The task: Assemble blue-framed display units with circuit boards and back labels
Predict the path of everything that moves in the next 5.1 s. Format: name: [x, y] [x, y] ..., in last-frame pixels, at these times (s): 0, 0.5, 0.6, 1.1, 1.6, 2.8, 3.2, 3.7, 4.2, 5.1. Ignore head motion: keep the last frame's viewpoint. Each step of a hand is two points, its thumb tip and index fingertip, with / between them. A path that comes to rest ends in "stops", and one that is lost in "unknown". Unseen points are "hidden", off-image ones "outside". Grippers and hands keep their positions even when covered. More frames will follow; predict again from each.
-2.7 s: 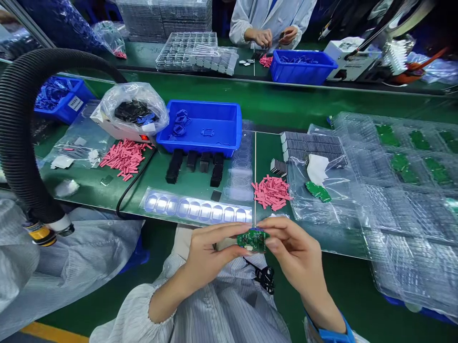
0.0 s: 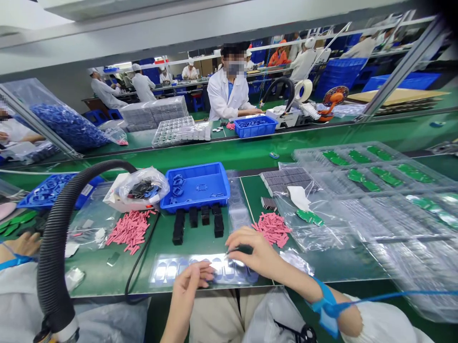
dark glass display panel: hidden [257, 304] [255, 300] [266, 304] [270, 305] [255, 286] [275, 302] [272, 306] [275, 308] [277, 308]
left hand: [200, 264]/[212, 263] [254, 316]/[265, 298] [254, 311]/[265, 291] [272, 319]/[279, 301] [283, 324]/[278, 294] [261, 291]/[260, 281] [259, 301]/[285, 306] [278, 322]/[277, 293] [285, 323]/[284, 293] [291, 328]/[285, 295]
right hand: [227, 257]/[230, 256] [260, 295]/[256, 276] [272, 272]/[273, 274] [277, 283]/[273, 291] [278, 288]/[277, 297] [279, 291]/[274, 267] [265, 317]/[265, 290] [282, 292]/[281, 300] stops

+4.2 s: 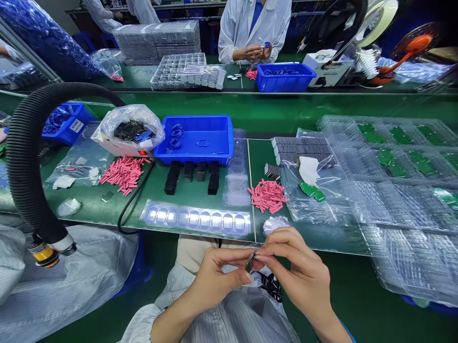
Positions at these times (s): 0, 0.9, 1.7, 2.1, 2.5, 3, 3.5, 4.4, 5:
dark glass display panel: [250, 262] [253, 262] [254, 252] [289, 237] [259, 233] [261, 225] [268, 214] [253, 232] [245, 240]
blue plastic display frame: [202, 143] [202, 143] [202, 143] [202, 143] [202, 143] [202, 143] [201, 144] [238, 230] [245, 241]
left hand: [258, 278]/[263, 251] [263, 281]/[265, 254] [264, 267]/[260, 244] [253, 248]/[249, 229] [250, 253]/[243, 214] [232, 221]/[239, 214] [203, 136]/[203, 132] [245, 244]/[242, 202] [246, 257]/[238, 211]
right hand: [262, 249]/[258, 256] [263, 250]/[260, 257] [273, 258]/[267, 263] [278, 226]/[279, 225] [266, 241]/[261, 226] [266, 229]/[261, 220] [272, 220]/[273, 211] [261, 241]/[259, 225] [257, 249]/[252, 229]

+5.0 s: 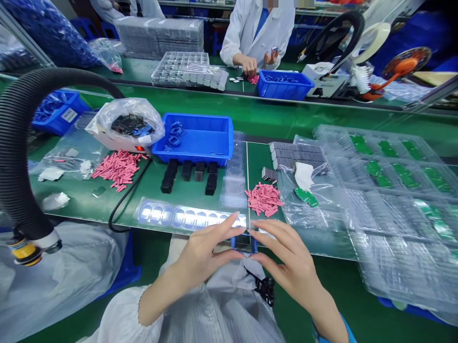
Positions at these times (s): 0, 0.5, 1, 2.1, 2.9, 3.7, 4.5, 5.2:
dark glass display panel: [243, 243] [245, 251] [245, 250] [244, 252] [233, 256] [237, 286] [241, 279] [215, 261]
blue plastic display frame: [243, 244] [245, 251] [245, 250] [244, 252] [233, 256] [237, 286] [241, 281] [216, 262]
white display backing panel: hidden hidden hidden hidden [251, 190] [246, 259] [252, 257] [232, 246]
left hand: [244, 260]/[239, 213] [246, 265]/[244, 231] [242, 256]/[246, 232] [239, 251]/[245, 235] [223, 252]/[238, 240] [222, 281]/[245, 271] [230, 267]/[251, 267] [204, 250]/[226, 252]
right hand: [254, 252]/[250, 231] [253, 261]/[252, 242] [251, 267]/[255, 259] [275, 236]/[271, 236] [248, 198]/[247, 181] [239, 273]/[233, 249] [270, 256]/[272, 264] [274, 255]/[270, 252]

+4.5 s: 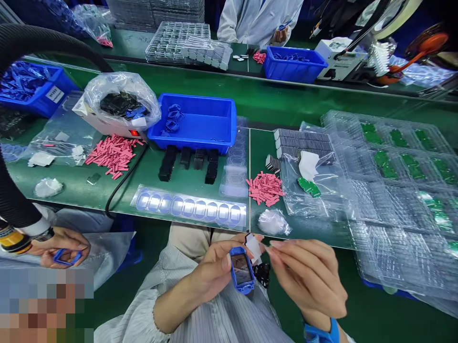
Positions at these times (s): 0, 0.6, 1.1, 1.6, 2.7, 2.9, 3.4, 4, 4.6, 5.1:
dark glass display panel: [241, 270] [214, 251] [157, 288] hidden [73, 267] [37, 295] [85, 266] [155, 272] [209, 254] [222, 254]
blue plastic display frame: [241, 271] [214, 252] [157, 289] hidden [73, 267] [37, 295] [85, 266] [155, 272] [209, 254] [222, 255]
white display backing panel: [253, 248] [232, 236] [193, 253] [124, 279] [88, 236] [64, 259] [118, 273] [200, 235] [260, 232] [294, 240]
left hand: [230, 258]/[251, 256] [203, 240]/[226, 241] [139, 280]/[178, 273] unknown
right hand: [271, 245]/[273, 254] [273, 243]/[269, 241] [200, 255]/[186, 264] [121, 275]/[117, 270] [86, 236]/[81, 241] [65, 254]/[60, 261] [112, 281]/[112, 272] [211, 233]/[192, 249] [272, 228]/[251, 239] [307, 240]/[279, 230]

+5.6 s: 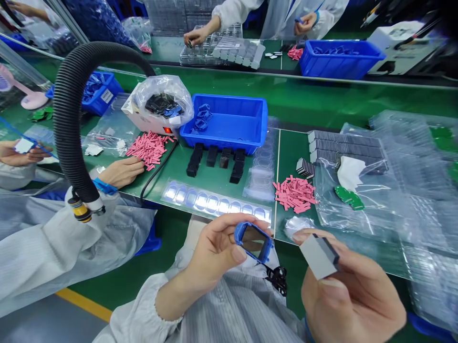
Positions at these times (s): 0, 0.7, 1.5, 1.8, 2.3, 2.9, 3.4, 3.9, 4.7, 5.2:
blue plastic display frame: [253, 242] [258, 238] [257, 240] [256, 236] [265, 238] [262, 240] [264, 241] [271, 240] [295, 229] [288, 229]
white display backing panel: [319, 256] [260, 239] [256, 238] [255, 234] [264, 236] [262, 239] [264, 239] [270, 237] [294, 228] [286, 227]
pink connector strip: hidden hidden hidden hidden [303, 234] [283, 245] [279, 248] [278, 250] [310, 239] [303, 238]
left hand: [246, 250]/[253, 220] [260, 248]/[258, 222] [249, 237]/[255, 224] [248, 234]/[255, 222] [257, 233]/[265, 223] [255, 233]/[266, 223] [257, 233]/[266, 224] [264, 232]/[268, 222] [295, 229]/[280, 212] [277, 227]/[265, 207]
right hand: [322, 279]/[335, 254] [269, 258]/[264, 239] [293, 192]/[292, 194] [306, 191]/[301, 192] [313, 226]/[309, 229] [290, 241]/[290, 247] [286, 242]/[284, 245] [290, 258]/[288, 243] [304, 251]/[315, 227] [314, 257]/[318, 223]

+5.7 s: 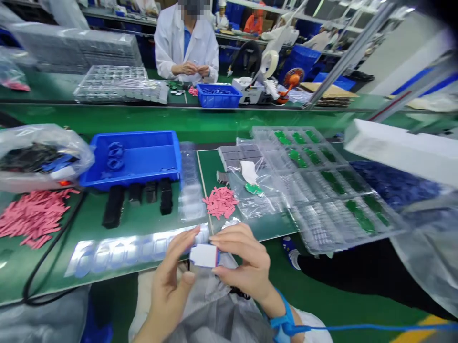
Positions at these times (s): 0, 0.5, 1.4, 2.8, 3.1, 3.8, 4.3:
dark glass display panel: hidden hidden [201, 265] [137, 262] [121, 268] [103, 286] [103, 286]
blue plastic display frame: [205, 256] [211, 268] [201, 265] [137, 262] [121, 268] [103, 286] [103, 286]
white display backing panel: [203, 255] [205, 267] hidden hidden hidden hidden hidden
pink connector strip: [217, 257] [214, 270] hidden hidden hidden hidden hidden
long clear sheet of display covers: [140, 251] [140, 251] [140, 251] [140, 251] [140, 251] [126, 267] [121, 277]
left hand: [195, 267]/[198, 240] [199, 284]/[223, 270] [197, 254]/[210, 259] [134, 259]/[137, 251] [114, 267]/[118, 256] [94, 285]/[103, 273] [90, 288]/[104, 274]
right hand: [209, 270]/[212, 247] [209, 274]/[213, 261] [194, 283]/[196, 246] [183, 265]/[176, 239] [188, 261]/[178, 250] [184, 265]/[177, 253] [189, 272]/[176, 267]

